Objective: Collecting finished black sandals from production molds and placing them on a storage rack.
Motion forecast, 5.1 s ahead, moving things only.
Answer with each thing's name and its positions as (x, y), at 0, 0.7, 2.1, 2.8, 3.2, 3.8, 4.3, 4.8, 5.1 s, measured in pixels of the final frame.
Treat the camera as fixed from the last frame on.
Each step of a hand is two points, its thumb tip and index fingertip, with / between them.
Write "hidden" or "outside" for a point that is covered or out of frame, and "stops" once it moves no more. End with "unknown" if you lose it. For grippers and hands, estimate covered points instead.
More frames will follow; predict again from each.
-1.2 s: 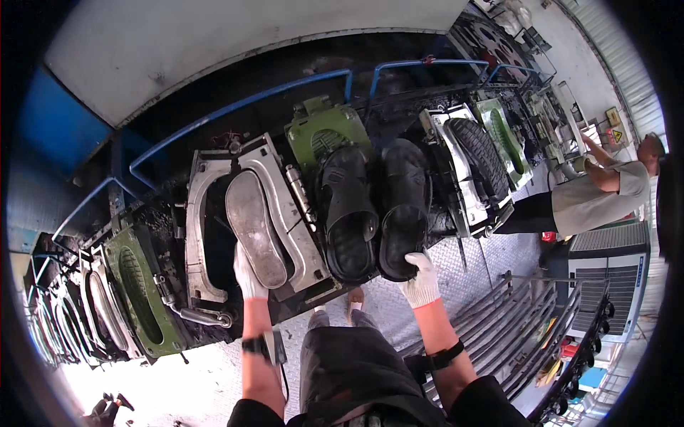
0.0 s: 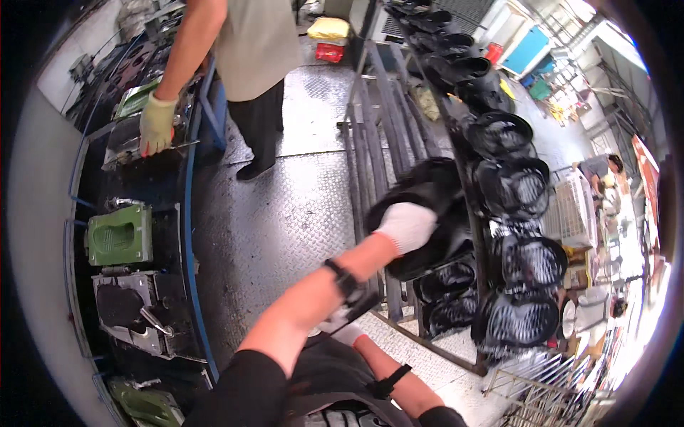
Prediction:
black sandal: (120, 305) (120, 305) (97, 297) (134, 128) (179, 96) stops
black sandal: hidden (136, 134) (136, 134) (136, 134) (136, 134) (136, 134) (144, 133) (156, 148) (156, 153)
silver metal shoe last: hidden hidden (140, 314) (118, 300) stops
hinged silver mold frame: hidden (146, 155) (146, 155) (146, 155) (146, 155) (148, 200) stops
left hand: (430, 226)/(415, 229) (241, 318)/(240, 318) (188, 328)/(193, 317) (174, 337)/(177, 330) (219, 205)/(227, 200) (211, 246)/(210, 247) (172, 186)/(172, 192) (186, 166)/(187, 168) (197, 177)/(200, 179)
right hand: (315, 325)/(313, 315) (294, 270)/(292, 262) (117, 303)/(97, 283) (159, 118)/(157, 127) (201, 82)/(194, 95) (202, 107)/(200, 115) (178, 140)/(158, 133) (179, 142)/(156, 134) (170, 150)/(150, 146)

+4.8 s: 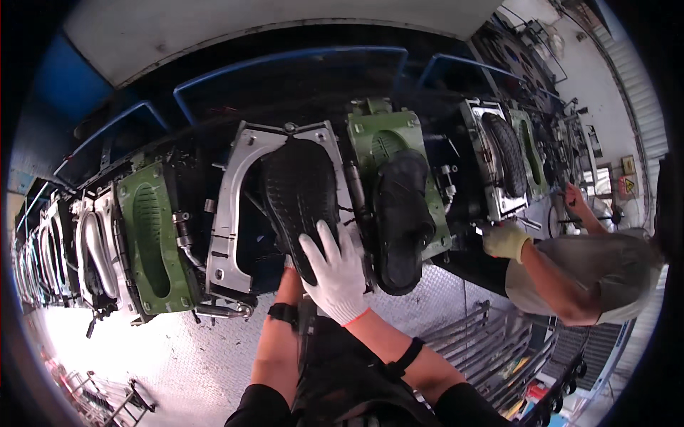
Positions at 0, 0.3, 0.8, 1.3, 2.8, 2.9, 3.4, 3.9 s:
black sandal: (403, 220) (403, 220) (403, 220) (403, 220) (506, 257) (529, 284) (548, 354) hidden
black sandal: (301, 205) (292, 209) (286, 221) (304, 182) (500, 228) (532, 257) (568, 337) hidden
left hand: (300, 245)/(305, 233) (289, 270)/(295, 259) (284, 281)/(291, 270) (287, 273)/(294, 263) (501, 256)/(498, 249) (525, 278)/(524, 276) (553, 350)/(554, 348) (511, 299)/(511, 298)
right hand: (310, 276)/(305, 237) (286, 281)/(275, 245) (291, 298)/(278, 272) (315, 205)/(313, 167) (482, 294)/(482, 283) (491, 307)/(491, 303) (491, 334)/(486, 331) (481, 310)/(478, 305)

